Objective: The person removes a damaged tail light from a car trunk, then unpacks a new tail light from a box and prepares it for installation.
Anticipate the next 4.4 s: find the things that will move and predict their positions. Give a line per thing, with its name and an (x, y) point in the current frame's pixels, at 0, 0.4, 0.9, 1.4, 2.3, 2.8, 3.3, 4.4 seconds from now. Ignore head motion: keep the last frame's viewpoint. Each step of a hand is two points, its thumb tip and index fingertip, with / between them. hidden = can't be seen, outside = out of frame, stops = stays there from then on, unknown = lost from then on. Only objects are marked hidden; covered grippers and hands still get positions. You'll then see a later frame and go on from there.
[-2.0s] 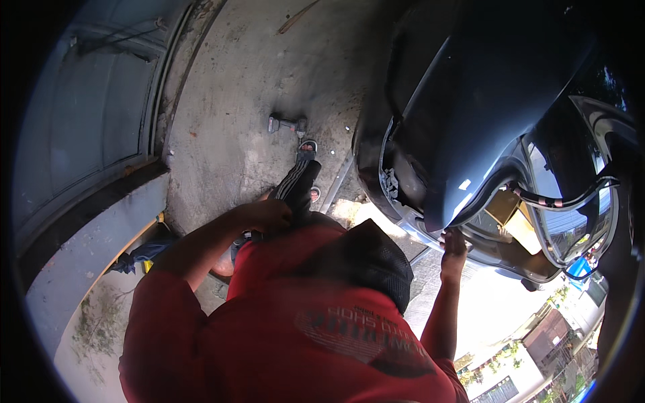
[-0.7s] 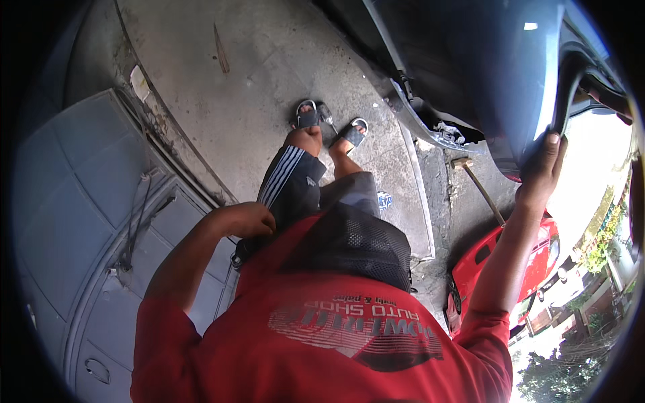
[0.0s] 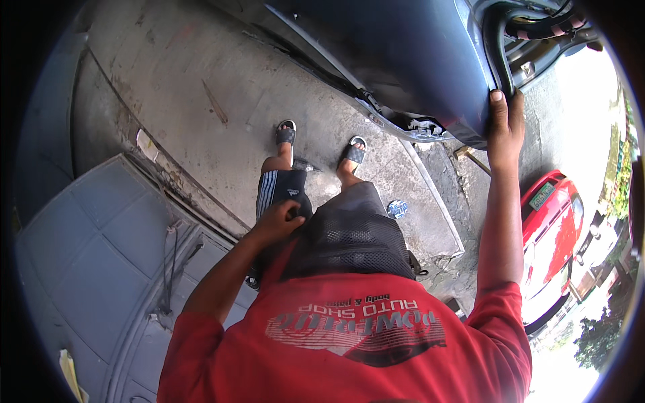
dark grey rear bumper cover: (388, 123) (388, 123) (388, 123) (378, 114) (421, 142) (416, 135) (372, 95) (329, 75)
left hand: (297, 221)/(295, 207) (343, 223)/(348, 216) (336, 136)/(341, 119) (356, 105)/(346, 90) (408, 123)/(415, 119) (401, 136)/(410, 133) (369, 163)/(370, 164) (375, 141)/(374, 131)
right hand: (496, 88)/(501, 87) (498, 97)/(505, 91) (496, 87)/(501, 74) (512, 115)/(502, 93) (497, 66)/(501, 46) (474, 166)/(491, 169) (422, 122)/(431, 119) (374, 145)/(382, 135)

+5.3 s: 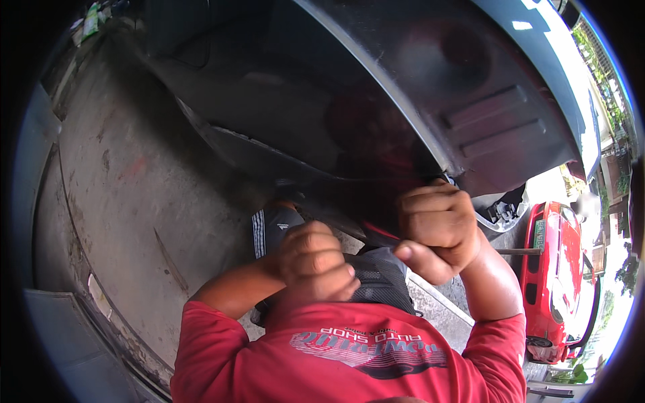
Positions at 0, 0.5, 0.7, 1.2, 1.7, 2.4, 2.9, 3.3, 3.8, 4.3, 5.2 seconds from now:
dark grey rear bumper cover: (348, 201) (361, 197) (355, 200) (363, 196) (375, 190) (457, 219) (441, 212) (419, 219) (453, 226) (443, 228) (437, 224)
left hand: (359, 280)/(347, 271) (325, 222)/(300, 205) (289, 148)/(253, 122) (163, 140)/(155, 128) (155, 122)/(161, 122) (377, 210)/(377, 178) (376, 217)/(376, 168) (383, 225)/(365, 166) (391, 228)/(366, 163) stops
right hand: (397, 249)/(425, 246) (414, 262)/(431, 252) (406, 266)/(425, 251) (403, 268)/(427, 254) (396, 266)/(425, 252) (367, 261)/(388, 254) (391, 271)/(412, 266) (470, 303)/(478, 280) (534, 211)/(531, 199) (480, 236)/(495, 209) (473, 234)/(499, 223)

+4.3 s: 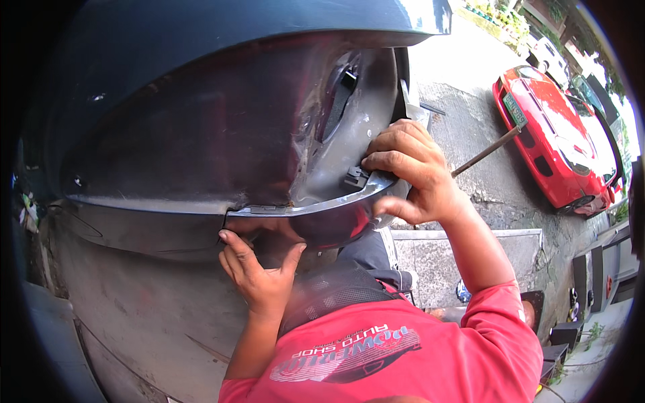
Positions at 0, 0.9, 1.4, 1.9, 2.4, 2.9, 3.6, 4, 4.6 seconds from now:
dark grey rear bumper cover: (328, 227) (320, 225) (319, 227) (316, 228) (298, 229) (294, 235) (267, 231) (244, 236) (305, 226)
left hand: (303, 246)/(218, 228) (302, 248)/(219, 230) (305, 246)/(225, 229) (293, 258)/(240, 235) (376, 307)/(390, 288) (376, 265)/(375, 243) (362, 269)/(361, 245) (338, 244)/(331, 236) (248, 228)/(121, 208)
right hand: (370, 210)/(375, 164) (366, 209)/(396, 173) (365, 216)/(399, 174) (374, 208)/(397, 159) (369, 207)/(386, 148) (380, 179)/(383, 148) (372, 155)/(379, 158) (369, 160)/(375, 158) (364, 166)/(371, 161)

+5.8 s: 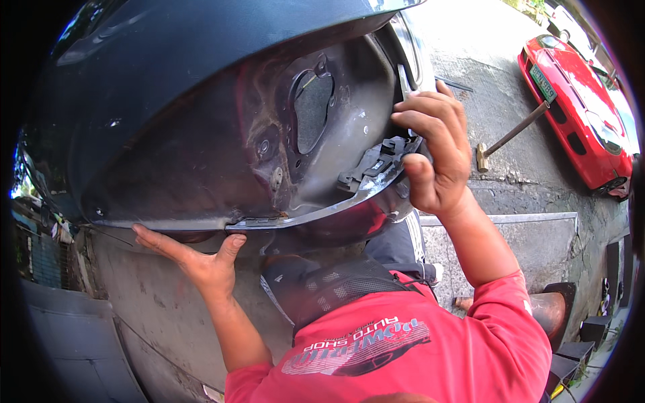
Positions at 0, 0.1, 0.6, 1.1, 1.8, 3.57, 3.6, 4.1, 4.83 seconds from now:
dark grey rear bumper cover: (343, 224) (352, 222) (396, 195) (376, 208) (383, 190) (313, 242) (315, 243) (312, 235) (312, 236)
left hand: (250, 234)/(137, 226) (248, 236)/(136, 227) (232, 230)/(136, 219) (240, 228)/(141, 217) (223, 241)/(139, 229) (276, 231)/(164, 213) (277, 230)/(167, 212) (259, 239)/(172, 204) (275, 238)/(164, 210)
right hand: (404, 158)/(407, 117) (445, 184)/(440, 132) (441, 105)/(443, 91) (409, 84)/(405, 83) (443, 112)/(438, 112) (385, 38)/(381, 35) (385, 37)/(382, 33) (399, 35)/(398, 33) (409, 37)/(408, 35)

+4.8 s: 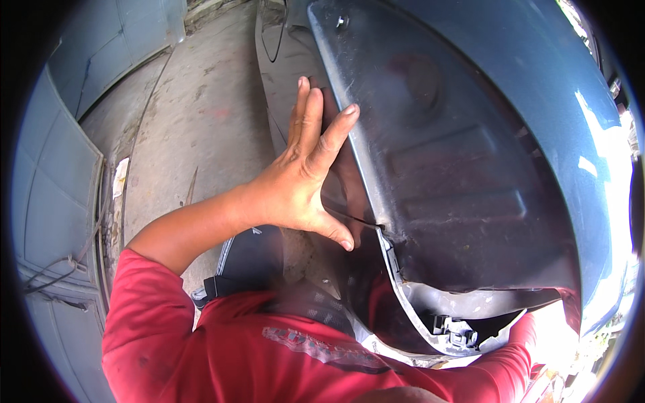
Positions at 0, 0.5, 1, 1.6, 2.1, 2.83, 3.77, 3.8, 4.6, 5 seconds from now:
dark grey rear bumper cover: (375, 297) (381, 309) (408, 329) (400, 301) (393, 295) stops
small metal wrench: hidden hidden (512, 349) (516, 341) (507, 311) hidden (518, 330) (517, 332) (514, 325) (521, 326)
left hand: (343, 243)/(354, 109) (330, 236)/(324, 91) (321, 220)/(309, 79) (308, 201)/(294, 69) (305, 198)/(294, 70) (311, 202)/(301, 73) stops
right hand: (536, 271)/(536, 269) (542, 276)/(541, 274) (519, 362)/(519, 363) (527, 338)/(524, 332) (502, 338)/(506, 321) (496, 341)/(505, 338) (514, 355)/(519, 343) (512, 357)/(517, 344) (514, 339)/(518, 329) (525, 335)/(530, 326)

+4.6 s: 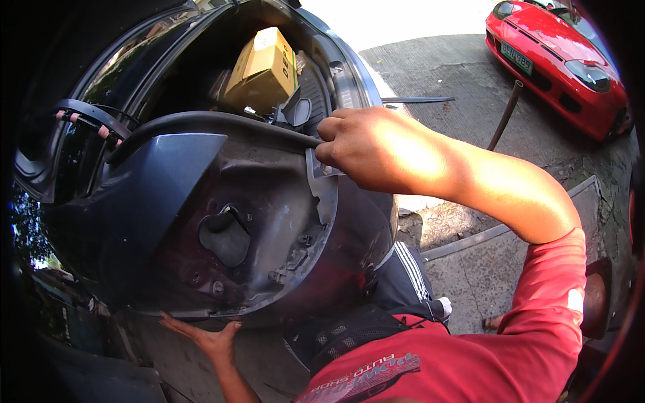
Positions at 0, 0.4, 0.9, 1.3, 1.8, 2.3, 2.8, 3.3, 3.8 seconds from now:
small metal wrench: (326, 166) (324, 159) (326, 152) (337, 148) (326, 158) (333, 146) (335, 146) (336, 146) (325, 159)
right hand: (346, 160)/(338, 155) (337, 148)/(327, 143) (344, 144)/(339, 136) (349, 140)/(348, 135) (350, 159)/(341, 149) (347, 137)/(343, 129) (347, 168)/(342, 159) (356, 139)/(352, 129) (341, 152)/(331, 142)

